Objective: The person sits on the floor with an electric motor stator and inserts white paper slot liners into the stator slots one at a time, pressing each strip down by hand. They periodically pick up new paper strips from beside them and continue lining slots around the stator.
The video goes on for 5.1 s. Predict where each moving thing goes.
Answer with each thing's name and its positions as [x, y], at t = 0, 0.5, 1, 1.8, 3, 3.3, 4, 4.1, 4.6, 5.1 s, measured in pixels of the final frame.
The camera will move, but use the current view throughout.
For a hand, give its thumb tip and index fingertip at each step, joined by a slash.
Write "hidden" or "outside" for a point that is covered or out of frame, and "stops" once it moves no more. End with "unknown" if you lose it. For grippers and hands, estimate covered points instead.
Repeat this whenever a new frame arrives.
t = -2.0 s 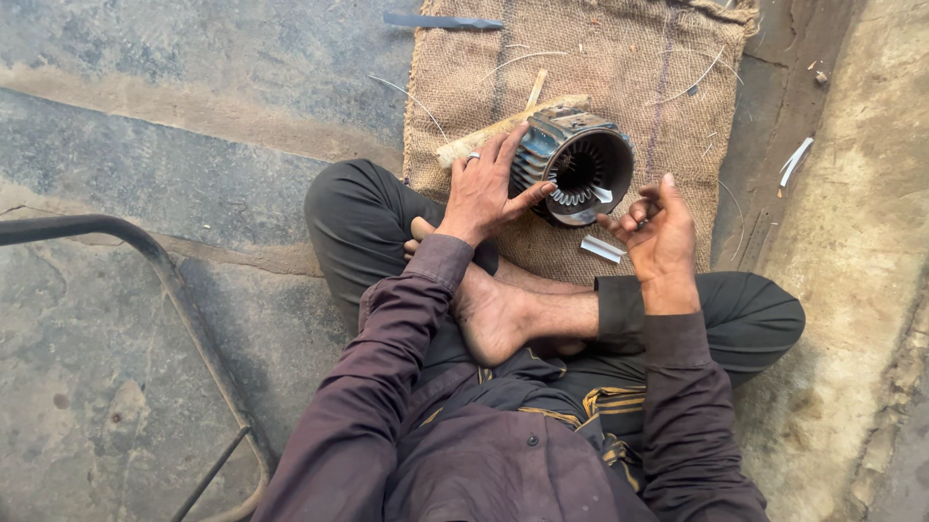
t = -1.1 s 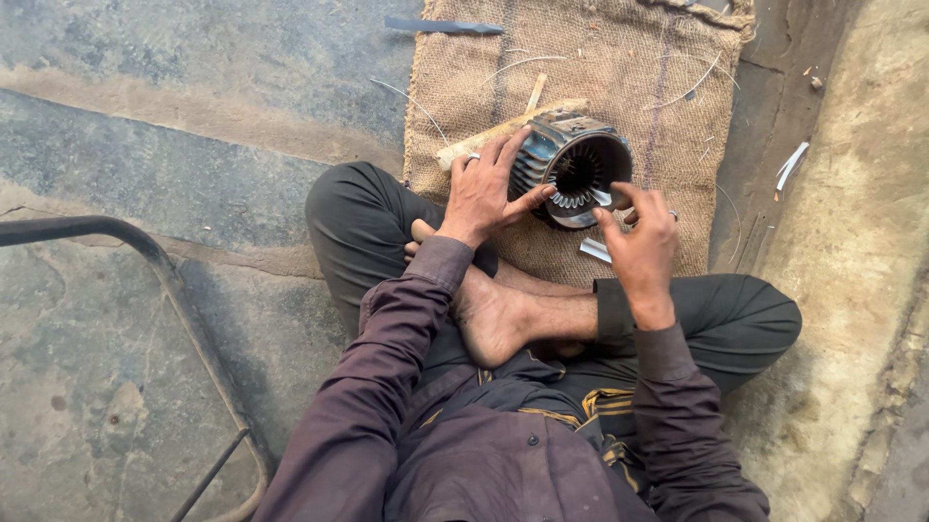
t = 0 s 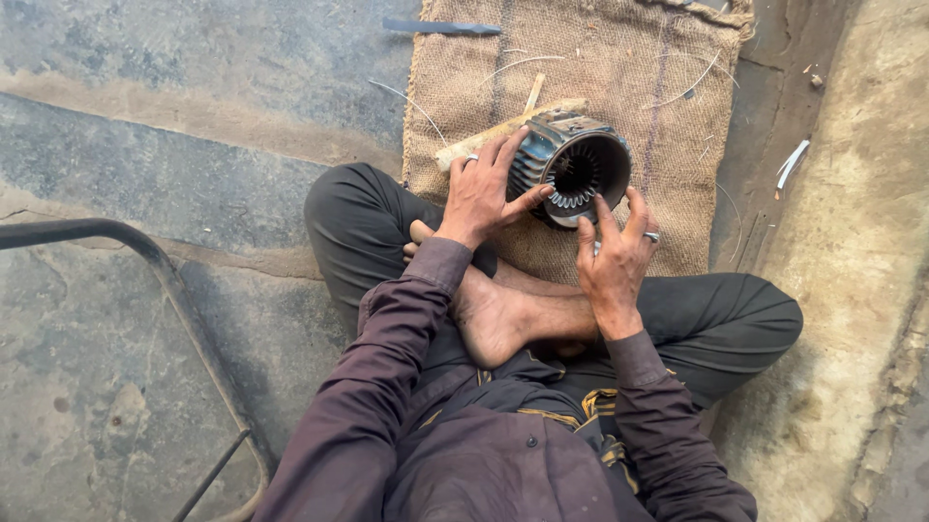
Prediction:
white paper slot liner: [597, 249] [597, 249] [596, 250] [601, 188] [596, 185] hidden hidden hidden hidden hidden
right hand: [578, 222]/[596, 200] [581, 221]/[599, 199] [592, 260]/[609, 223] [601, 194]/[606, 184] [603, 194]/[603, 182] [606, 189]/[603, 178] stops

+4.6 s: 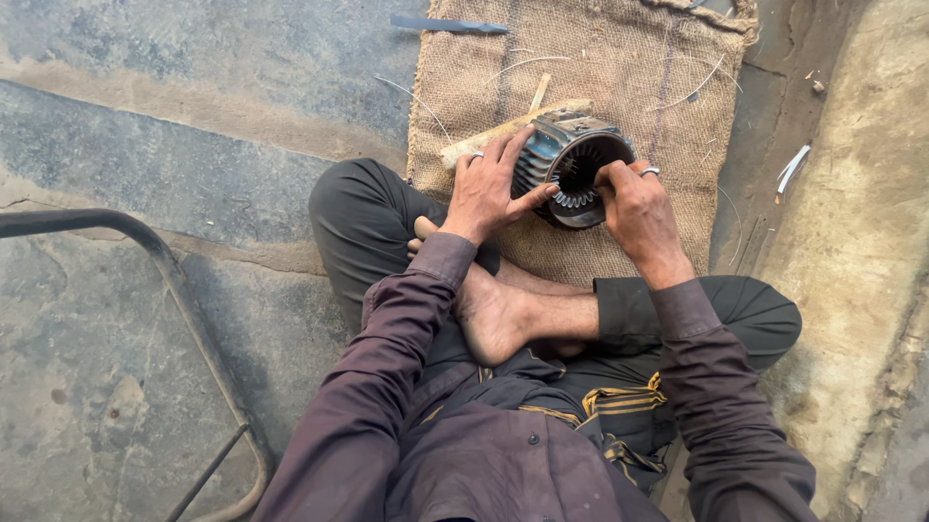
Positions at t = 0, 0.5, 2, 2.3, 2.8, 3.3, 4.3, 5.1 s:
right hand: [602, 186]/[603, 180] [605, 187]/[600, 177] [608, 195]/[611, 189] [608, 206]/[627, 177] [606, 204]/[619, 185] [607, 194]/[612, 188] [606, 193]/[609, 184] [618, 207]/[616, 186]

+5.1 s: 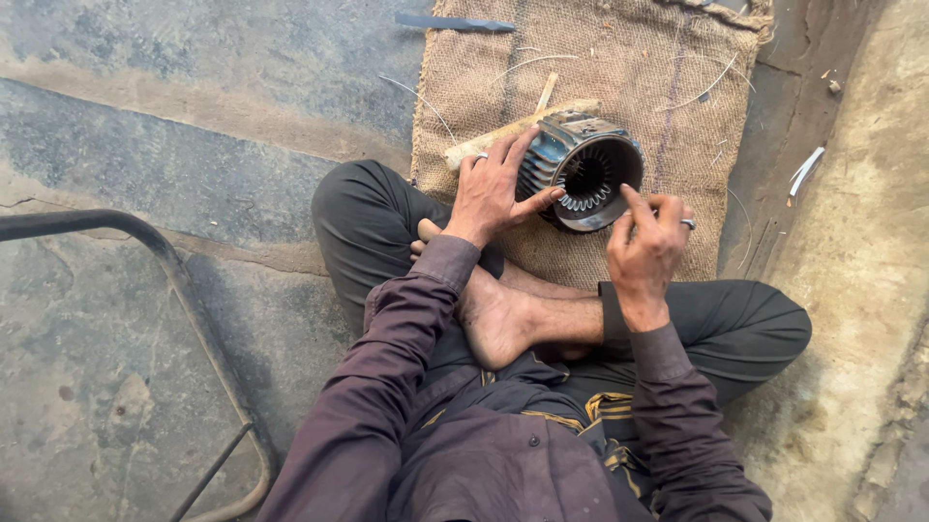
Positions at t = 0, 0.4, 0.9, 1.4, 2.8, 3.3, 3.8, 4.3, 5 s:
electric motor stator: [584, 173] [585, 175] [572, 191] stops
left hand: [565, 195]/[537, 121] [563, 183]/[537, 122] [525, 179]/[502, 130] [475, 194]/[446, 140] [485, 174]/[458, 129] [488, 169]/[469, 130] stops
right hand: [625, 211]/[624, 189] [678, 260]/[687, 236] [788, 434]/[744, 400] [607, 434]/[651, 436] [611, 455]/[633, 454] [630, 430]/[640, 428] [626, 423]/[636, 417] [638, 427]/[651, 427] [607, 445]/[620, 449]

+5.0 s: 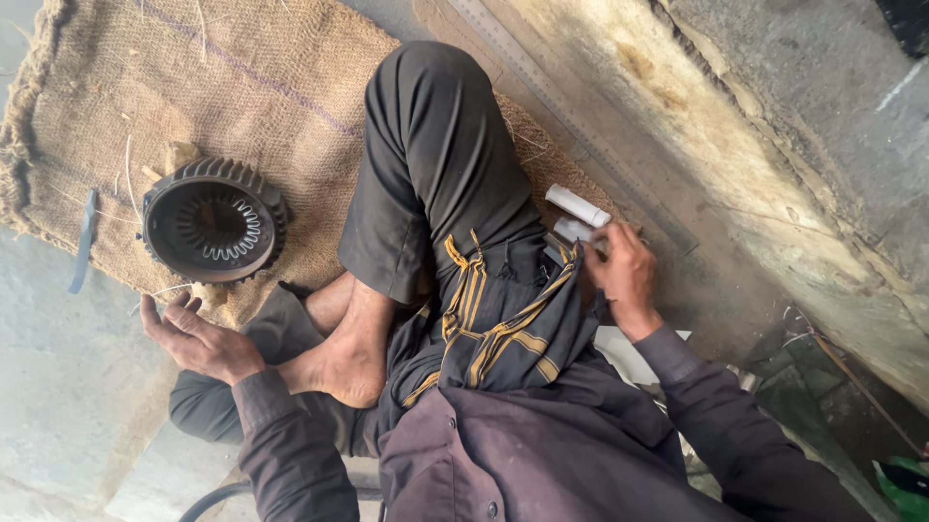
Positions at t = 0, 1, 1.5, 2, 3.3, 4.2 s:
bundle of white paper strips: [578, 206] [578, 206] [578, 206] [577, 210] [609, 168] [277, 110]
left hand: [162, 306]/[136, 294] [165, 305]/[138, 292] [166, 305]/[140, 292] [175, 312]/[141, 302] [161, 300]/[137, 291] [143, 318]/[125, 300]
right hand: [582, 241]/[594, 231] [569, 261]/[567, 252] [571, 244]/[569, 231] [589, 214]/[594, 202] [627, 170]/[594, 153] [260, 118]/[248, 100]

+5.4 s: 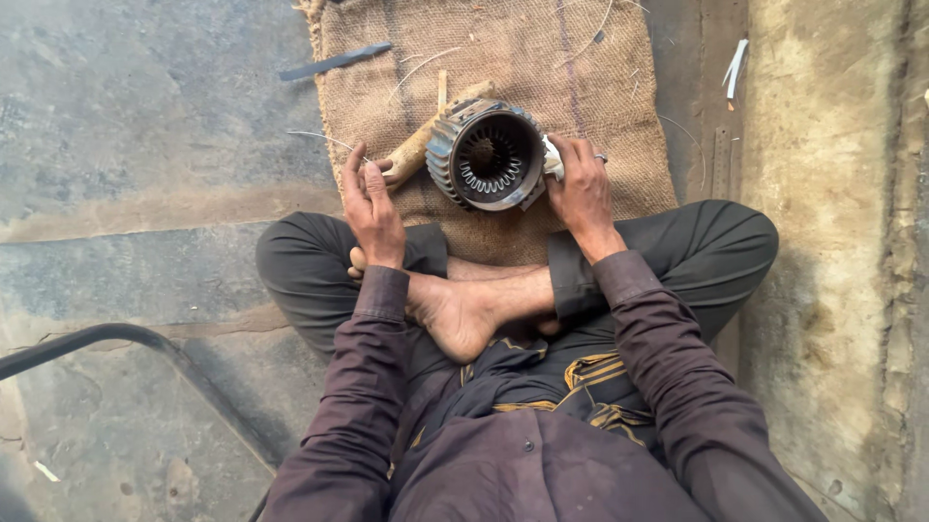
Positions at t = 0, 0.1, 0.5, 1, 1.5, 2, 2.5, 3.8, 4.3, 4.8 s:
bundle of white paper strips: [553, 157] [553, 156] [566, 138] stops
small stack of white paper strips: hidden hidden [548, 209] [548, 209] [548, 209] [548, 209] [536, 221] [536, 228] [530, 230] [578, 164]
right hand: [546, 172]/[545, 124] [545, 169]/[546, 125] [562, 130]/[568, 120] [607, 111]/[605, 104] [549, 162]/[555, 131] [561, 179]/[566, 159] [562, 220]/[559, 200] [547, 205]/[543, 185] [538, 227]/[539, 214] [587, 162]/[591, 150]

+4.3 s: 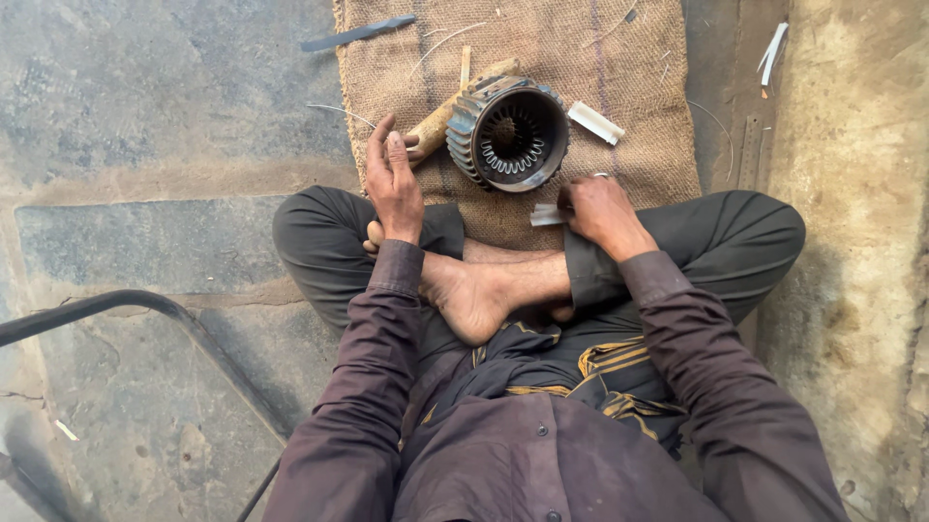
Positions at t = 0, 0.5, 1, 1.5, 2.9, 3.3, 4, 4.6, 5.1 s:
small stack of white paper strips: [549, 215] [603, 147] [564, 202] [521, 226] [507, 221] [500, 224] stops
white paper slot liner: hidden hidden hidden hidden [521, 208] [532, 206] [548, 134] hidden hidden
left hand: [394, 129]/[388, 106] [393, 130]/[388, 106] [393, 132]/[389, 109] [392, 126]/[391, 105] [512, 213]/[515, 200] [510, 208]/[515, 196] [490, 173]/[468, 157] stops
right hand: [557, 212]/[559, 199] [612, 146]/[617, 134] [570, 195]/[566, 184] [538, 214]/[528, 210] [538, 204]/[540, 195] [518, 211]/[522, 192] [552, 139]/[552, 130] [554, 137]/[556, 124] [552, 134]/[555, 120]

